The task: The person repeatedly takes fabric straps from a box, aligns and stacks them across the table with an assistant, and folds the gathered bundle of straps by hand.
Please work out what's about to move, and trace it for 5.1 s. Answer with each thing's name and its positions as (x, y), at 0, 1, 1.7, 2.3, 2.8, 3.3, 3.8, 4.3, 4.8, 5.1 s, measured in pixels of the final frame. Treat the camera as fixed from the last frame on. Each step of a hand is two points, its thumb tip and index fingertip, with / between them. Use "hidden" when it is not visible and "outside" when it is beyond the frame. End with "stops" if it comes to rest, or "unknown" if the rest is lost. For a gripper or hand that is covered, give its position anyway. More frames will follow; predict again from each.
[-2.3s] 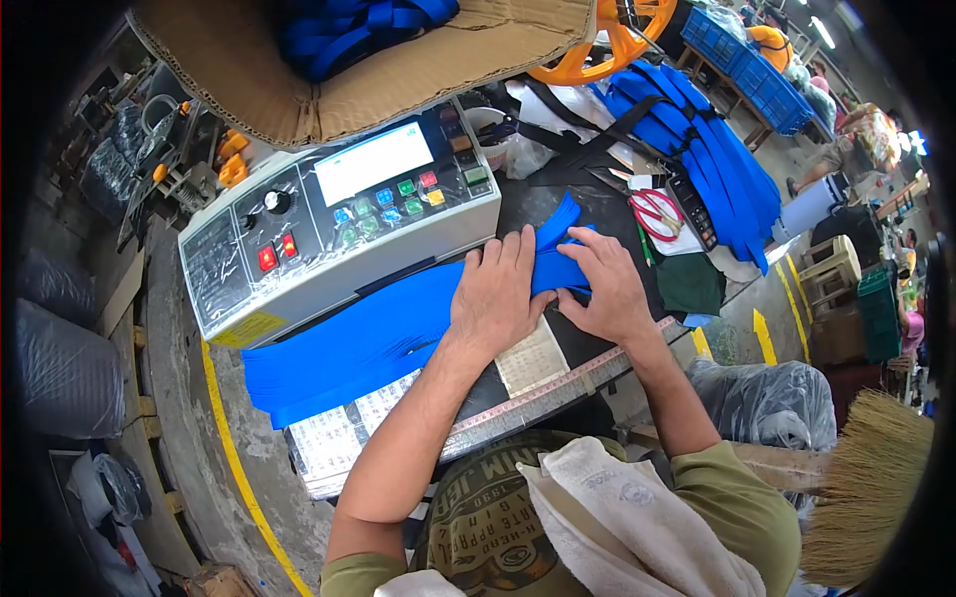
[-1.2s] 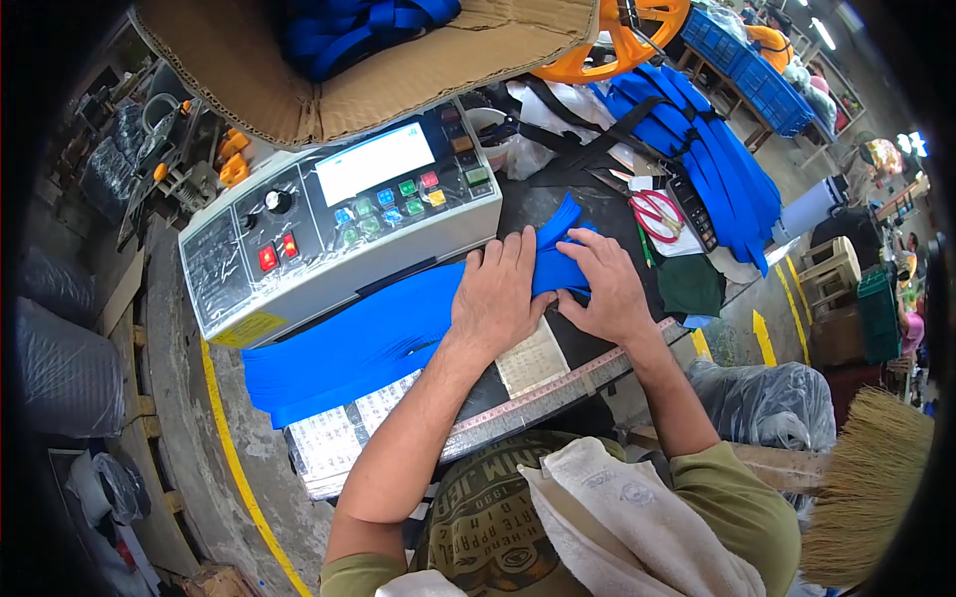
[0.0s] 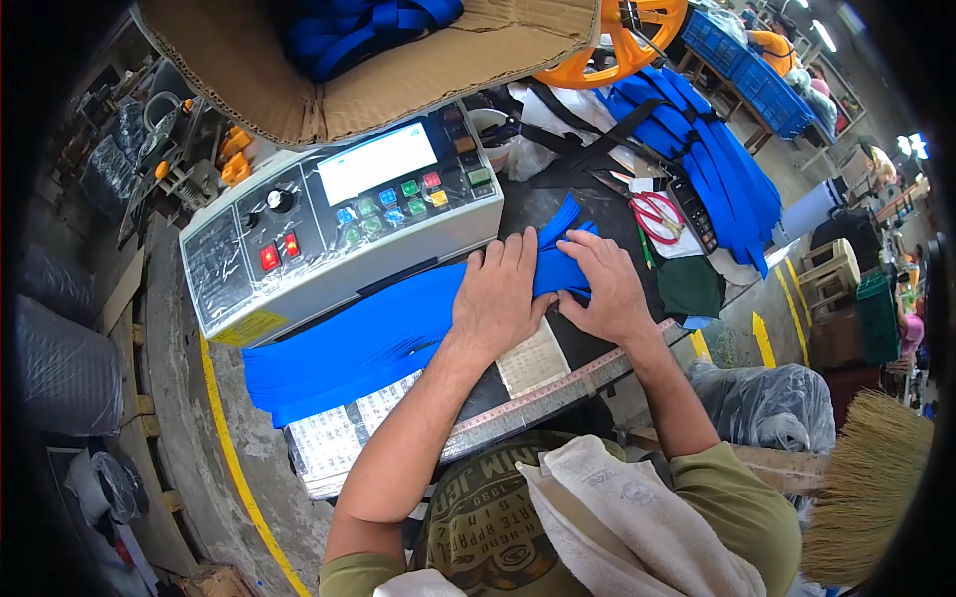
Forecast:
right hand: (567, 291)/(563, 239) (570, 275)/(559, 240) (567, 263)/(564, 237) stops

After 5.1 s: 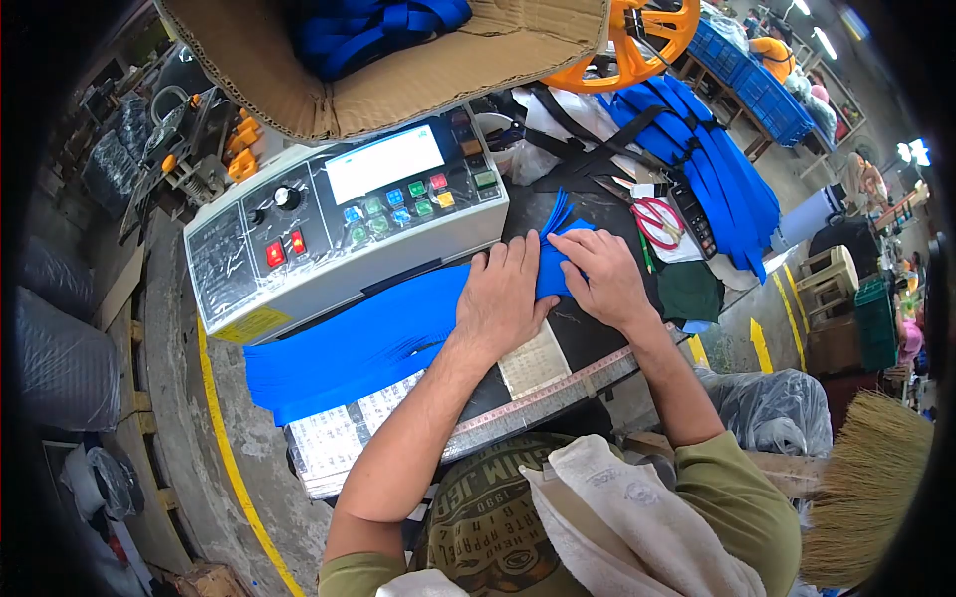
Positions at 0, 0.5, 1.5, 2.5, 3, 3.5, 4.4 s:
bundle of blue fabric straps: (420, 318) (420, 318) (423, 314) (418, 334) (436, 328) (443, 328) (447, 318)
right hand: (568, 266)/(556, 239) (569, 266)/(555, 237) (568, 300)/(549, 241) (578, 307)/(550, 255) (585, 309)/(554, 258) outside/(754, 596) (720, 86)/(682, 31)

